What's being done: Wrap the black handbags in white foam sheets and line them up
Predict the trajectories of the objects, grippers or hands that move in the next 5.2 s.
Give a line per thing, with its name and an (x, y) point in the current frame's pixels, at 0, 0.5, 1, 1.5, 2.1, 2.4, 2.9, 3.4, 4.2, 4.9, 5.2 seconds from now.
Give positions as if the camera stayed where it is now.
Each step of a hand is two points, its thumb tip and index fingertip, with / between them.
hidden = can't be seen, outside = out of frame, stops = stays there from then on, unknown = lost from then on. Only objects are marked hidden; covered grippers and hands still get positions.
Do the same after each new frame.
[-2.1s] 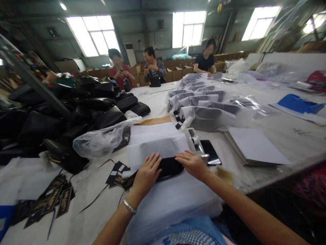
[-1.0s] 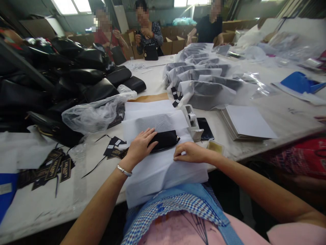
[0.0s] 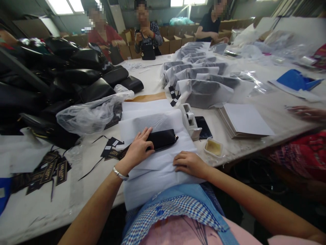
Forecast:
right hand: (174, 170)/(172, 166) (177, 169)/(177, 170) (184, 175)/(183, 176) (190, 179)/(188, 179) (210, 156)/(207, 149) (210, 154)/(210, 148) (189, 189)/(186, 178) (189, 187)/(184, 183) (190, 179)/(183, 178) (191, 173)/(186, 176) (184, 174)/(187, 174)

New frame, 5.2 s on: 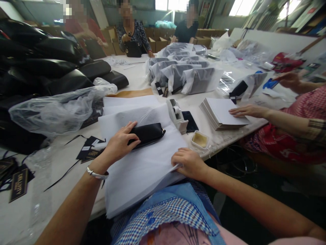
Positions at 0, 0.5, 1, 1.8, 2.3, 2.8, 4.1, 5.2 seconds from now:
black handbag: (146, 131) (146, 130) (146, 130) (146, 131) (137, 124) (140, 127) stops
white foam sheet: (146, 160) (147, 159) (146, 158) (146, 158) (143, 131) (139, 125) (138, 126) (143, 127)
left hand: (141, 142)/(139, 143) (140, 141)/(138, 143) (140, 141)/(138, 142) (140, 141)/(138, 142) (133, 119)/(141, 124) (132, 120)/(129, 124) (117, 110)/(123, 107) (142, 126)/(144, 117)
right hand: (173, 168)/(175, 167) (174, 166)/(173, 168) (177, 166)/(177, 166) (175, 157)/(173, 159) (162, 119)/(161, 122) (153, 106)/(154, 109) (144, 111)/(146, 112) (181, 115)/(181, 118)

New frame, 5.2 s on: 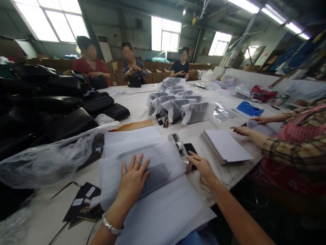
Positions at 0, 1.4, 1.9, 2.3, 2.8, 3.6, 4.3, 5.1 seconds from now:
piece of clear tape: hidden (167, 154) (145, 151) (149, 149) stops
piece of clear tape: hidden hidden hidden hidden hidden (190, 168) (144, 158) (123, 156)
left hand: (146, 171)/(149, 160) (145, 171)/(148, 160) (144, 172)/(150, 159) (144, 171)/(149, 159) (146, 171)/(149, 160) (146, 171)/(149, 159) (124, 164)/(126, 148) (124, 165)/(119, 147)
right hand: (186, 157)/(185, 158) (171, 156)/(170, 157) (150, 150)/(152, 147) (159, 137)/(161, 136) (188, 156)/(186, 159) (191, 168)/(191, 171) (150, 160)/(148, 162) (126, 161)/(130, 150)

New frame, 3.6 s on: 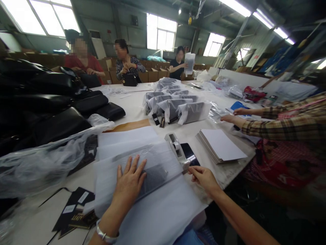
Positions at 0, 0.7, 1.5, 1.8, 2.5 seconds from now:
piece of clear tape: (187, 168) (141, 160) (118, 158) (121, 159) hidden
left hand: (143, 172)/(146, 160) (120, 166)/(121, 149) (120, 167)/(115, 148) (119, 167)/(115, 149) (128, 149)/(129, 141)
right hand: (189, 167)/(188, 171) (147, 161)/(145, 164) (122, 162)/(125, 151) (134, 142)/(136, 141) (155, 179)/(140, 173)

